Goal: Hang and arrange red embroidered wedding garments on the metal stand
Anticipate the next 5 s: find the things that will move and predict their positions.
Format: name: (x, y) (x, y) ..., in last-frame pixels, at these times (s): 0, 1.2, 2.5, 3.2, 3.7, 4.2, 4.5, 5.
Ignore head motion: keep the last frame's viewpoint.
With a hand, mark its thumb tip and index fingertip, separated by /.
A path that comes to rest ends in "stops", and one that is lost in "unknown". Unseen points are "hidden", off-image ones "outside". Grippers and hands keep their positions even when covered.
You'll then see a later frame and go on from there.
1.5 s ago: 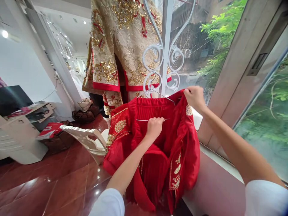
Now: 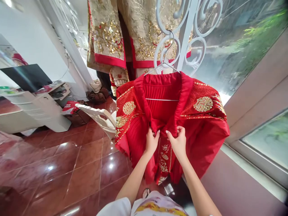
left hand: (158, 131)/(156, 129) (153, 150)/(157, 146) (148, 151)/(146, 141) (113, 113)/(112, 122) (161, 121)/(158, 121) (162, 115)/(161, 114) (149, 99)/(145, 101) (149, 98)/(151, 98)
right hand: (168, 131)/(174, 128) (157, 147)/(154, 148) (159, 151)/(158, 155) (192, 123)/(191, 126) (171, 120)/(172, 120) (169, 119)/(170, 123) (188, 112)/(189, 118) (177, 105)/(171, 106)

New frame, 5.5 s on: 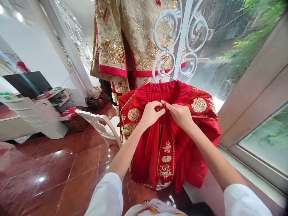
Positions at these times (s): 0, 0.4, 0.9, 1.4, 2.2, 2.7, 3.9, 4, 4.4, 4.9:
red pleated embroidered skirt: (166, 135) (167, 134) (167, 134) (167, 135) (166, 134) (168, 134) (167, 131) (167, 130) (165, 127) (166, 125)
left hand: (164, 110)/(164, 111) (156, 110)/(156, 112) (163, 111)/(162, 106) (164, 110)/(166, 105) (160, 110)/(159, 109) (157, 110)/(158, 110) (155, 116)/(154, 108) (154, 119)/(152, 112) (156, 130)/(153, 127) (145, 134)/(150, 132)
right hand: (170, 108)/(163, 104) (175, 107)/(173, 108) (176, 106)/(177, 107) (167, 116)/(168, 117) (179, 120)/(180, 116) (173, 105)/(172, 108) (183, 111)/(182, 111) (184, 116)/(183, 113) (163, 133)/(164, 131) (169, 137)/(165, 134)

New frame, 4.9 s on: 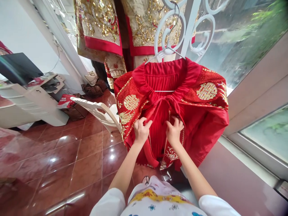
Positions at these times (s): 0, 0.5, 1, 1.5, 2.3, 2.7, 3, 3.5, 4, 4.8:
red pleated embroidered skirt: (167, 114) (165, 117) (166, 116) (166, 117) (167, 125) (163, 124) (162, 124) (165, 121) stops
left hand: (145, 123)/(150, 120) (153, 128)/(155, 122) (156, 131)/(155, 127) (158, 133)/(158, 132) (114, 111)/(113, 104) unknown
right hand: (170, 126)/(166, 123) (162, 126)/(162, 128) (159, 125)/(158, 129) (159, 127)/(159, 130) (231, 90)/(227, 88) (228, 84)/(223, 97) (231, 96)/(227, 94) (203, 133)/(197, 128) (200, 136)/(195, 131) (165, 125)/(164, 122)

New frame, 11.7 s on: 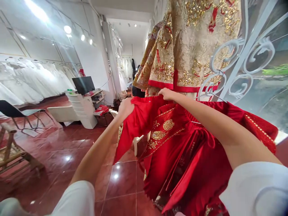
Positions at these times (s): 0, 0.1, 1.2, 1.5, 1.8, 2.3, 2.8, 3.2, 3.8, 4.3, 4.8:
red jacket with gold embroidery: (137, 120) (139, 120) (165, 141) (165, 140) (169, 138) (170, 137) (171, 140) (170, 144) stops
left hand: (133, 102)/(133, 103) (136, 101)/(136, 104) (186, 109)/(178, 103) (191, 104)/(189, 100) (187, 102)/(188, 101) (198, 103)/(196, 105) (210, 106)/(207, 105) (209, 105)/(208, 103) (208, 104)/(206, 104) (209, 104)/(202, 107) (205, 104)/(198, 106)
right hand: (162, 99)/(158, 97) (161, 102)/(156, 99) (181, 99)/(177, 99) (184, 98)/(178, 98) (235, 97)/(229, 98) (215, 109)/(207, 110) (215, 106)/(203, 104) (213, 108)/(202, 109) (216, 110)/(212, 110) (218, 108)/(216, 108) (230, 98)/(224, 100)

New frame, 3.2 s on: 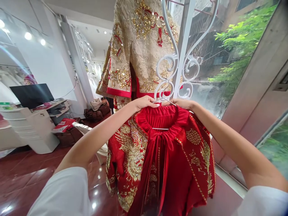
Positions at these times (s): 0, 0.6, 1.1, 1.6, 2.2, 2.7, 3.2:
left hand: (160, 108)/(160, 107) (160, 107)/(159, 108) (160, 107)/(157, 111) (158, 108)/(154, 110) (158, 107)/(154, 109) (158, 106)/(154, 110) (144, 108)/(136, 115)
right hand: (164, 111)/(159, 112) (168, 112)/(166, 112) (171, 110)/(171, 110) (178, 101)/(176, 103) (181, 104)/(182, 104) (189, 110)/(188, 109) (189, 109)/(191, 109)

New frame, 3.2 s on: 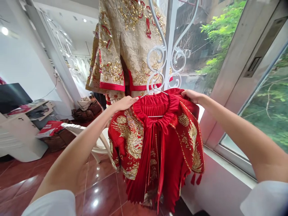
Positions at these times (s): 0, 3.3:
red jacket with gold embroidery: (129, 138) (156, 127)
right hand: (179, 98)/(181, 98) (206, 170)/(198, 163)

